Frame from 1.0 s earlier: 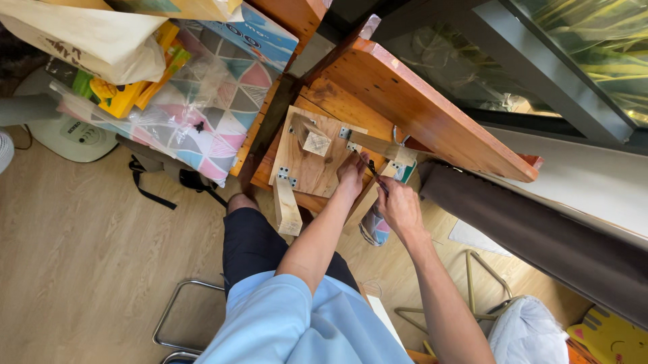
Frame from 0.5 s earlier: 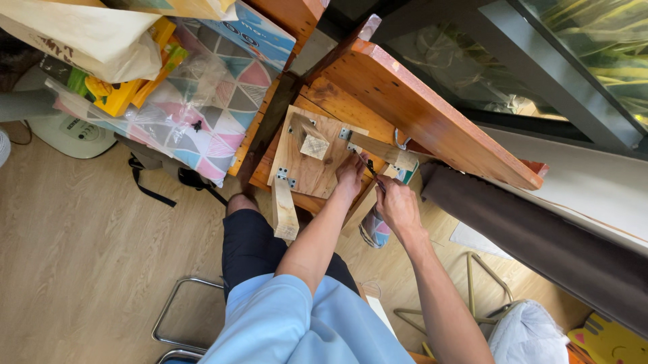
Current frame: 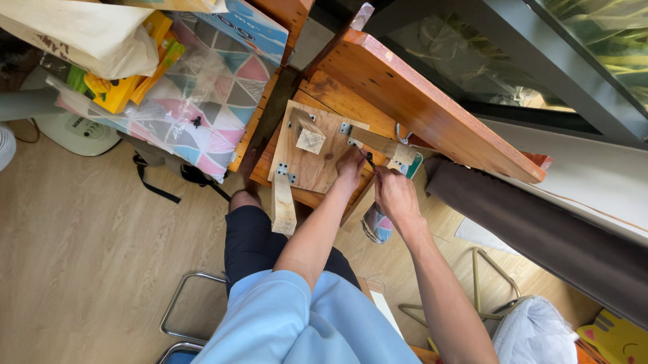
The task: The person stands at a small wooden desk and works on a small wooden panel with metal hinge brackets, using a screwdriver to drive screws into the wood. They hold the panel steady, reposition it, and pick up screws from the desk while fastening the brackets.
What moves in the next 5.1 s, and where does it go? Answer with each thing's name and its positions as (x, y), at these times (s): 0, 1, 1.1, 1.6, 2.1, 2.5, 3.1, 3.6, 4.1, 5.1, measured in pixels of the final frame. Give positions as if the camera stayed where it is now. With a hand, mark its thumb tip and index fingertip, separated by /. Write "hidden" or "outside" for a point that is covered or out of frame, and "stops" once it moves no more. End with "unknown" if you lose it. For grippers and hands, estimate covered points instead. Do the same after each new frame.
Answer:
left hand: (358, 134)/(363, 133) (417, 129)/(403, 134) (416, 129)/(401, 136) (407, 135)/(408, 121) (410, 147)/(388, 140) (401, 159)/(383, 152) (406, 159)/(381, 155) (408, 161)/(382, 151) (409, 159)/(381, 153) (407, 159)/(382, 157)
right hand: (377, 177)/(376, 170) (370, 161)/(372, 162) (370, 160)/(372, 161) (368, 174)/(371, 164) (382, 162)/(380, 164) (373, 175)/(370, 164) (377, 157)/(376, 167) (370, 167)/(373, 167) (374, 174)/(373, 164) (373, 159)/(378, 171)

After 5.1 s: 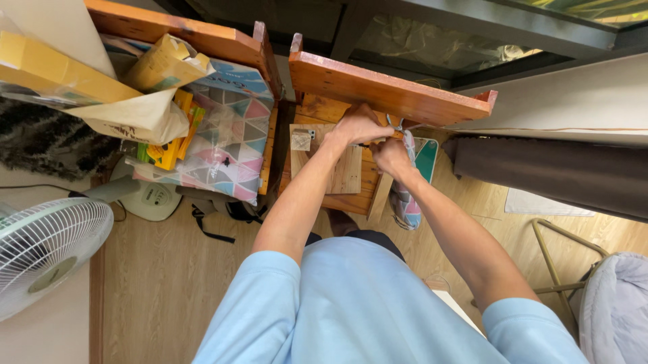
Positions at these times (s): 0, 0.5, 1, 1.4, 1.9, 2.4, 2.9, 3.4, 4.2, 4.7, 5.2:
screwdriver with red and blue handle: (373, 146) (373, 150) (366, 150) (366, 151) (364, 148) (371, 148) (369, 149) (369, 152) (313, 177) stops
left hand: (390, 131)/(372, 137) (390, 131)/(373, 136) (390, 130)/(375, 135) (388, 132)/(372, 138) (389, 132)/(376, 136) (389, 131)/(377, 134) (388, 132)/(377, 133) (390, 121)/(367, 118) (249, 179)/(249, 178) (235, 163)/(225, 160) (226, 155)/(226, 157)
right hand: (367, 143)/(377, 153) (370, 142)/(376, 149) (372, 157)/(367, 146) (363, 147)/(368, 151) (359, 151)/(368, 149) (369, 145)/(378, 141) (364, 150)/(372, 151) (367, 151)/(375, 156) (314, 180)/(319, 172) (310, 178)/(316, 170) (313, 180)/(320, 173)

